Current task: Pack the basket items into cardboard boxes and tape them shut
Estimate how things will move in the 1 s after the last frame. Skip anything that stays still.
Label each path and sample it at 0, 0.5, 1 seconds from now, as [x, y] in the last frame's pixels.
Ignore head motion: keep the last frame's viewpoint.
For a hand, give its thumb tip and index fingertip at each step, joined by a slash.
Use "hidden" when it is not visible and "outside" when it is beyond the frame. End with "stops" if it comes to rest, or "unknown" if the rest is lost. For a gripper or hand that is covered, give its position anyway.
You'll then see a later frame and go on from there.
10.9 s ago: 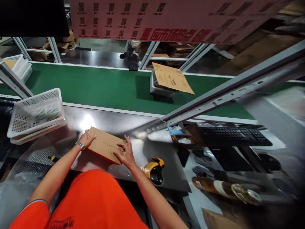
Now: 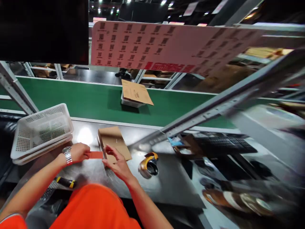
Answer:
white shipping label: [96, 155] [116, 154] [118, 154]
left hand: [86, 156]/[82, 154] [123, 166]/[117, 162] unknown
right hand: [103, 157]/[105, 149] [123, 160]/[120, 163] [128, 165]/[122, 166]

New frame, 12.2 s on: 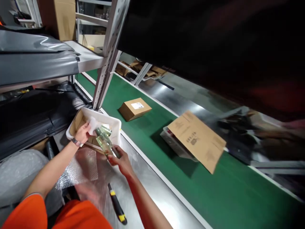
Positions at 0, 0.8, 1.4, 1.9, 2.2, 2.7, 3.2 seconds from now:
green bottle with white cap: [103, 140] [107, 150] [98, 140] stops
green bottle with white cap: [105, 130] [105, 130] [105, 130] [101, 128] [99, 127] [104, 126] [101, 127]
left hand: [93, 121]/[94, 123] [97, 138]/[99, 137] [91, 131]/[89, 131] [94, 119]/[93, 121] [91, 120]/[91, 124] [99, 117]/[100, 117] [95, 118]/[91, 115]
right hand: [108, 155]/[108, 150] [119, 168]/[112, 155] [105, 150]/[103, 138] [103, 139]/[101, 133] [104, 136]/[105, 128] [104, 134]/[106, 127] [103, 136]/[104, 130]

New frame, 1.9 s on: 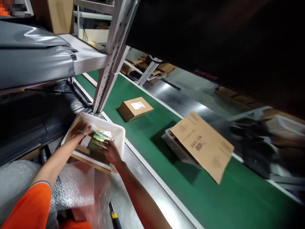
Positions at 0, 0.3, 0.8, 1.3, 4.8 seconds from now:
green bottle with white cap: [94, 146] [94, 146] [94, 146] [94, 146] [126, 228]
green bottle with white cap: [100, 137] [98, 135] [104, 136] [101, 137] outside
left hand: [93, 125]/[92, 128] [90, 126]/[89, 130] [98, 124]/[100, 124] [94, 125]/[90, 121] [129, 211]/[131, 196]
right hand: [103, 148]/[101, 141] [104, 143]/[106, 134] [104, 144]/[107, 136] [103, 145]/[104, 137] outside/[146, 221]

